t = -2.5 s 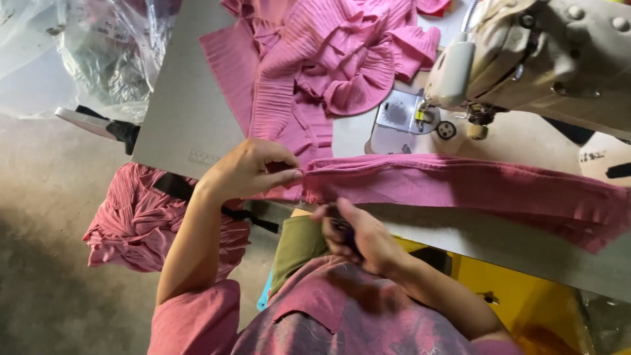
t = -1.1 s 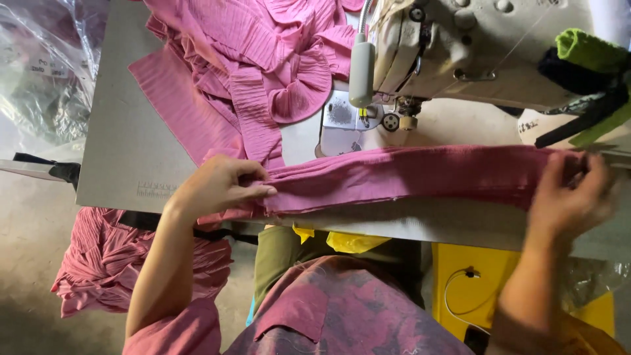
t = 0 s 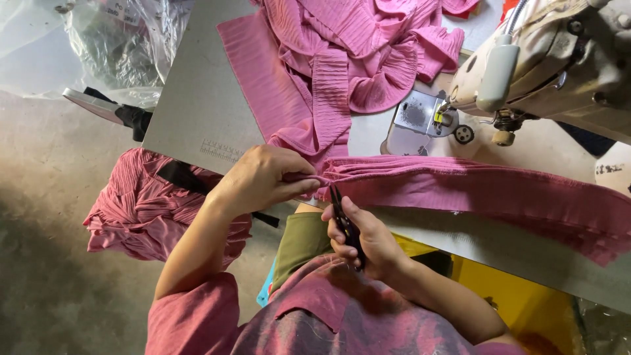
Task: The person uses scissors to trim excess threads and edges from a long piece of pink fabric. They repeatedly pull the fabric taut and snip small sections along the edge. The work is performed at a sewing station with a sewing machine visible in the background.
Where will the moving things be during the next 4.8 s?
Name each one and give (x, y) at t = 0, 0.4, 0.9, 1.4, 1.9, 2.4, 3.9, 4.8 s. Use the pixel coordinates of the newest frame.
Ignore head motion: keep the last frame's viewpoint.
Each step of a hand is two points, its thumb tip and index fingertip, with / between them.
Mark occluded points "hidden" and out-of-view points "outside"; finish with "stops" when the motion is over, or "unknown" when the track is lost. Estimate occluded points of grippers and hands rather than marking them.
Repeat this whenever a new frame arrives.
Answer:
black thread snips: (345, 225) (352, 224) (515, 239) outside outside (467, 193) outside (530, 191)
pink ribbed fabric strip: (330, 104) (334, 104) (322, 161) (464, 204) (477, 189) (478, 185) (490, 185) hidden
pink ribbed fabric strip: hidden hidden hidden hidden hidden (311, 105) (498, 251) (494, 180)
left hand: (316, 183)/(318, 177) (320, 191)/(319, 188) (333, 208)/(365, 211) (304, 190)/(310, 176) (333, 172)/(327, 174) (316, 162)/(315, 161) (319, 227)/(328, 226) (300, 169)/(300, 164)
right hand: (346, 196)/(324, 214) (355, 194)/(332, 217) (459, 319)/(456, 292) outside outside (472, 194)/(467, 167) outside (531, 194)/(528, 172)

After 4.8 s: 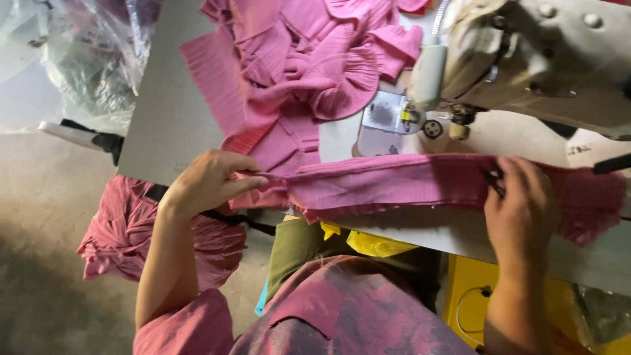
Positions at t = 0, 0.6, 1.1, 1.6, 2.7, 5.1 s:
black thread snips: (498, 184) (306, 223) (337, 225) hidden (408, 241) hidden
pink ribbed fabric strip: (449, 181) (438, 188) (438, 188) hidden hidden hidden
pink ribbed fabric strip: (271, 108) (270, 113) (289, 131) (463, 210) (440, 191) hidden
pink ribbed fabric strip: hidden hidden hidden hidden (325, 136) (455, 203)
left hand: (267, 185)/(269, 179) (263, 184)/(266, 185) (282, 225)/(283, 219) (286, 206)/(292, 208) (272, 185)/(280, 186) (291, 192)/(283, 206)
right hand: (499, 187)/(494, 166) (302, 193)/(281, 217) (322, 231)/(333, 233) unknown

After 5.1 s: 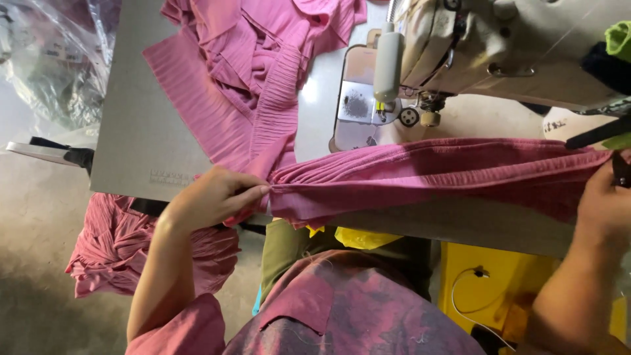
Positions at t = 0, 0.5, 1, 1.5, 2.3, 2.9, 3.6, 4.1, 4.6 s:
black thread snips: hidden (469, 191) (455, 170) (393, 219) (280, 231) (302, 237) (630, 201) (603, 168) (468, 167)
pink ribbed fabric strip: (434, 189) (426, 174) (419, 171) (414, 180) (414, 180) (414, 180) hidden hidden hidden
pink ribbed fabric strip: (277, 104) (281, 99) (265, 101) (256, 110) (242, 103) (244, 120) (449, 187) (434, 171) (424, 172)
pink ribbed fabric strip: hidden hidden hidden hidden hidden hidden (241, 122) (238, 111) (226, 113)
left hand: (268, 191)/(263, 207) (261, 199)/(264, 186) (254, 188)/(249, 170) (237, 190)/(243, 186) (228, 195)/(231, 198) (256, 249)/(263, 244) (259, 215)/(265, 214) (262, 189)/(275, 185) (264, 191)/(265, 179)

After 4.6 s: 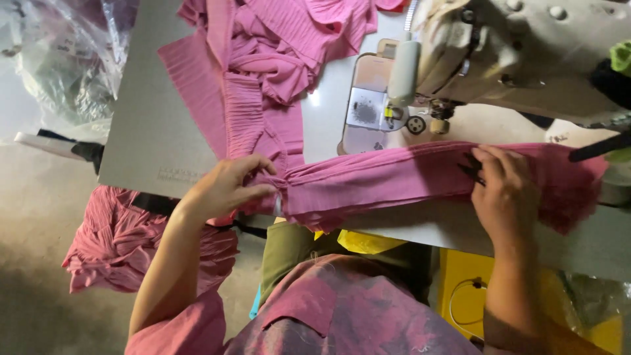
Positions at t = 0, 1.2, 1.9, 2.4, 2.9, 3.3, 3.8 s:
black thread snips: (475, 173) (305, 233) (348, 239) (506, 212) (626, 192) (498, 178) (366, 239)
pink ribbed fabric strip: (434, 176) (419, 186) (419, 186) hidden hidden hidden hidden
pink ribbed fabric strip: (244, 110) (225, 120) (228, 125) (439, 205) (443, 185) (435, 178) (425, 180)
left hand: (275, 189)/(276, 178) (266, 205)/(268, 204) (292, 265)/(287, 232) (254, 232)/(246, 228) (274, 206)/(270, 215) (269, 193)/(277, 176) (259, 189)/(264, 169)
right hand: (493, 173)/(478, 150) (303, 206)/(284, 224) (310, 232)/(308, 230) unknown

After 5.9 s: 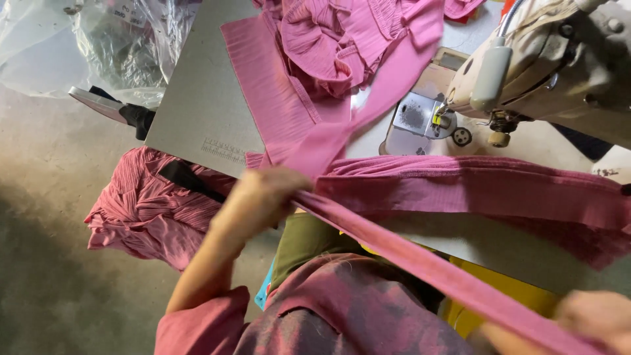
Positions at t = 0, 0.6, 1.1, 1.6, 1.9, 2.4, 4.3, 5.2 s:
black thread snips: hidden hidden outside (574, 208) (527, 240) (329, 226) hidden (369, 246)
pink ribbed fabric strip: (380, 240) (489, 185) (479, 194) (475, 192) (464, 195) (464, 195) hidden hidden
pink ribbed fabric strip: hidden (361, 120) (355, 120) (356, 118) (353, 120) (349, 120) (482, 206) (471, 201)
left hand: (289, 197)/(311, 192) (279, 168)/(287, 159) (286, 161)/(290, 174) (299, 162)/(307, 154) (286, 164)/(292, 171) (308, 176)/(304, 175) (292, 191)/(300, 193) (311, 186)/(309, 182)

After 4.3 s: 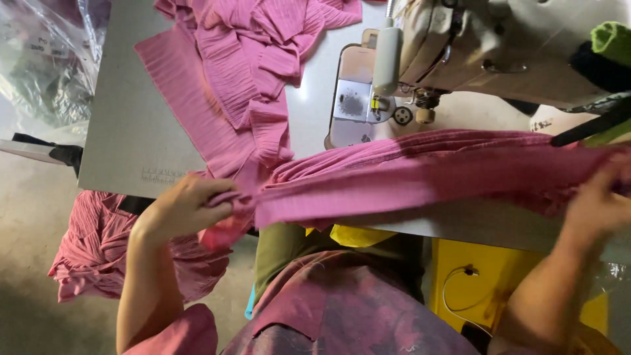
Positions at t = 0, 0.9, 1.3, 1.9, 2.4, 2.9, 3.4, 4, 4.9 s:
black thread snips: hidden (320, 248) (282, 237) (440, 201) (580, 168) (469, 181) (307, 253) (282, 236) (586, 273)
pink ribbed fabric strip: hidden (257, 141) (251, 149) (262, 246) (408, 186) (428, 177) stops
pink ribbed fabric strip: hidden hidden hidden hidden (220, 106) (225, 101) (219, 106) (206, 109) (372, 205)
left hand: (235, 208)/(244, 207) (250, 200)/(247, 195) (244, 205)/(246, 201) (245, 258)/(253, 257) (236, 217)/(236, 220) (245, 195)/(252, 185) (251, 209)/(257, 206) (241, 217)/(241, 215) (176, 171)/(184, 178)
right hand: (612, 151)/(614, 149) (327, 224)/(303, 238) (280, 205)/(260, 229) (441, 235)/(449, 225) (588, 149)/(592, 151) (480, 168)/(480, 151) (304, 222)/(284, 242) (273, 207)/(265, 234) (571, 250)/(578, 266)

